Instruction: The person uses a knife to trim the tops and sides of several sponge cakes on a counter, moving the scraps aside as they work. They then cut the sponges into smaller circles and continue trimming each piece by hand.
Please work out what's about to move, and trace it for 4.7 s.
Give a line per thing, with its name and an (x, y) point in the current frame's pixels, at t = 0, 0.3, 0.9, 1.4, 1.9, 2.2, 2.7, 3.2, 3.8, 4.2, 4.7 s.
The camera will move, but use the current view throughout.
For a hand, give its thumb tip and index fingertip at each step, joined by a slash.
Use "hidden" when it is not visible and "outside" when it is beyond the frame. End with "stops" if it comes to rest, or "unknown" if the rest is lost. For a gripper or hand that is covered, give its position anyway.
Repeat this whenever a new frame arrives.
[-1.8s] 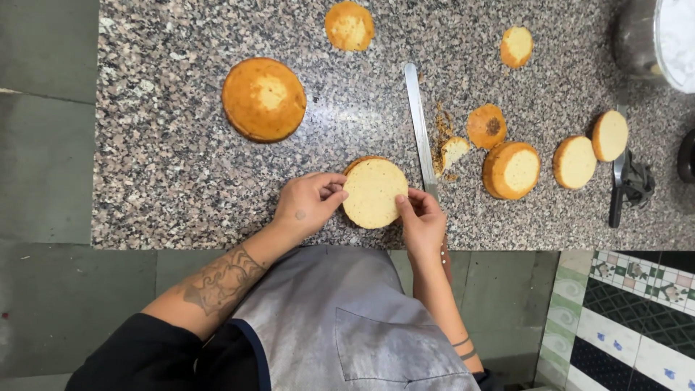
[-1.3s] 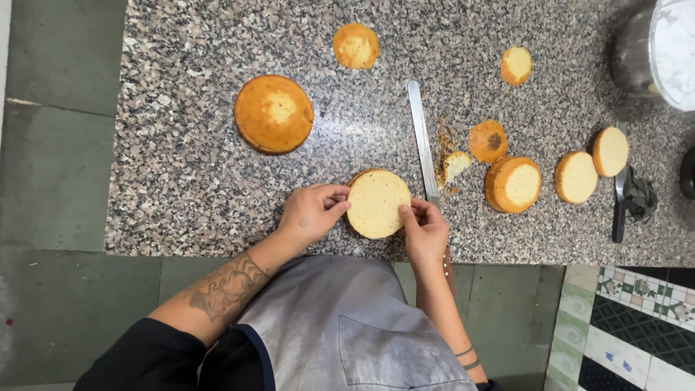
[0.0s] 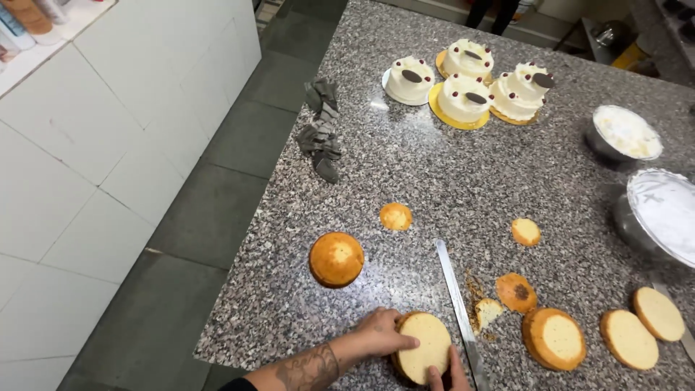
stack of pale sliced sponge layers: (421, 348) (426, 352) (323, 203) (316, 206) stops
golden domed sponge cake: (337, 258) (337, 258) (337, 258) (335, 258) (400, 315) (425, 309) (446, 302) (446, 302) (448, 301) (452, 304) (447, 302)
long knife with wooden handle: (459, 310) (459, 310) (463, 328) (463, 333) (476, 342) (479, 349) (470, 336) (465, 349) (453, 331) (446, 354) (441, 356)
left hand: (415, 346)/(399, 324) (422, 344)/(411, 324) (313, 193)/(306, 191) (328, 245)/(311, 234) (393, 347)/(375, 288) (425, 344)/(417, 280) (449, 339)/(450, 274) (450, 333)/(454, 280) (448, 331)/(451, 277) (449, 333)/(448, 275) (435, 327)/(421, 267)
right hand: (430, 357)/(454, 335) (439, 361)/(458, 338) outside/(485, 386) outside/(489, 390) outside outside outside outside (453, 379)/outside outside outside

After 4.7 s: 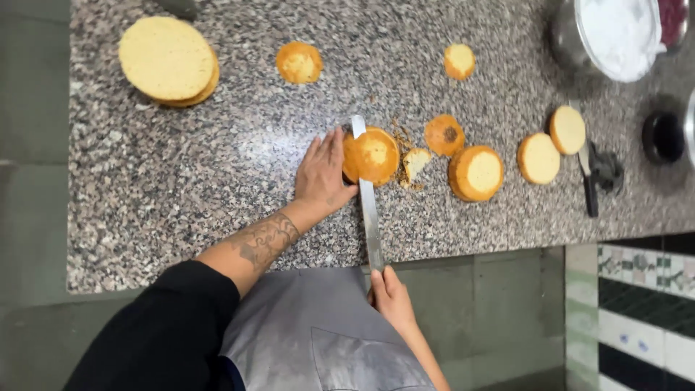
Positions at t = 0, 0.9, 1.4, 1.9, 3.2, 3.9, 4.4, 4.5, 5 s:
golden domed sponge cake: (370, 156) (372, 157) (369, 170) (336, 201) (327, 202) (330, 198) (335, 191) (334, 186) (338, 185)
long knife with wooden handle: (369, 212) (385, 231) (425, 239) (405, 236) (378, 245) (343, 229) (340, 230) (332, 214) (327, 225)
left hand: (360, 187)/(334, 124) (372, 163)/(362, 116) (365, 195)/(362, 166) (338, 194)/(332, 161) (343, 244)/(293, 192) (332, 241)/(288, 193) (329, 236)/(289, 182) (327, 232)/(288, 178) (315, 219)/(291, 178)
right hand: (373, 263)/(375, 277) (389, 299)/(387, 315) (407, 300)/(398, 307) (399, 303)/(393, 315) (397, 292)/(400, 304) (355, 276)/(358, 290) (353, 277)/(355, 290) (348, 261)/(351, 274) (340, 271)/(344, 285)

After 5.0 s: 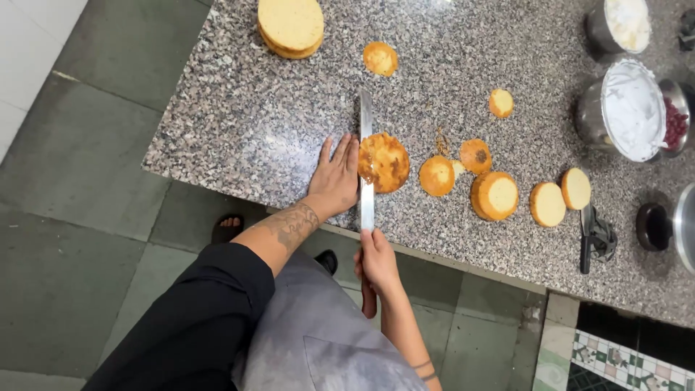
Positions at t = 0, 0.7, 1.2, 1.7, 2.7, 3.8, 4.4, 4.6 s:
golden domed sponge cake: (383, 163) (384, 163) (388, 166) (365, 148) (286, 139) (364, 147) (363, 141) (364, 139)
long knife with wooden handle: (367, 190) (408, 213) (404, 234) (409, 226) (393, 199) (369, 171) (356, 162) (359, 180)
left hand: (359, 181)/(353, 139) (373, 197)/(355, 136) (386, 170)/(365, 144) (361, 147)/(350, 103) (277, 138)/(253, 110) (360, 180)/(327, 130) (357, 171)/(328, 127) (355, 168)/(329, 125)
right hand: (365, 233)/(363, 247) (395, 260)/(386, 273) (396, 273)/(390, 285) (394, 279)/(401, 260) (386, 250)/(390, 237) (377, 215)/(374, 226) (364, 216)/(366, 231) (367, 234)/(371, 250)

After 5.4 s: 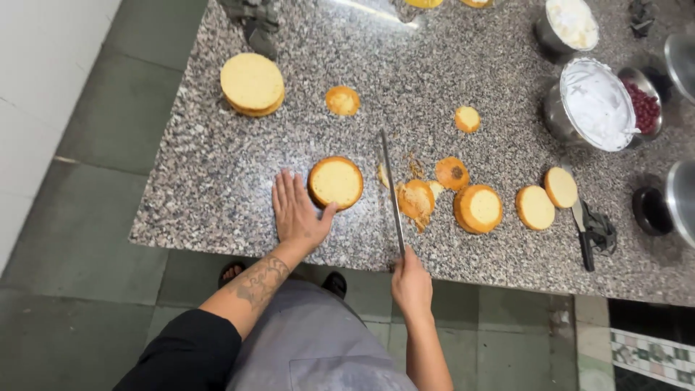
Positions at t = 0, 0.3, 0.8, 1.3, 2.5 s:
golden domed sponge cake: (336, 182) (345, 182) (322, 222) (310, 220) (309, 217)
long knife with wooden handle: (394, 206) (370, 219) stops
left hand: (334, 205)/(296, 173) (346, 187)/(316, 166) (323, 237)/(319, 205) (312, 233)/(301, 209) (317, 227)/(310, 204)
right hand: (399, 261)/(405, 246) (375, 275)/(376, 266) (376, 257)/(385, 238) (321, 238)/(334, 203) (306, 242)/(323, 200)

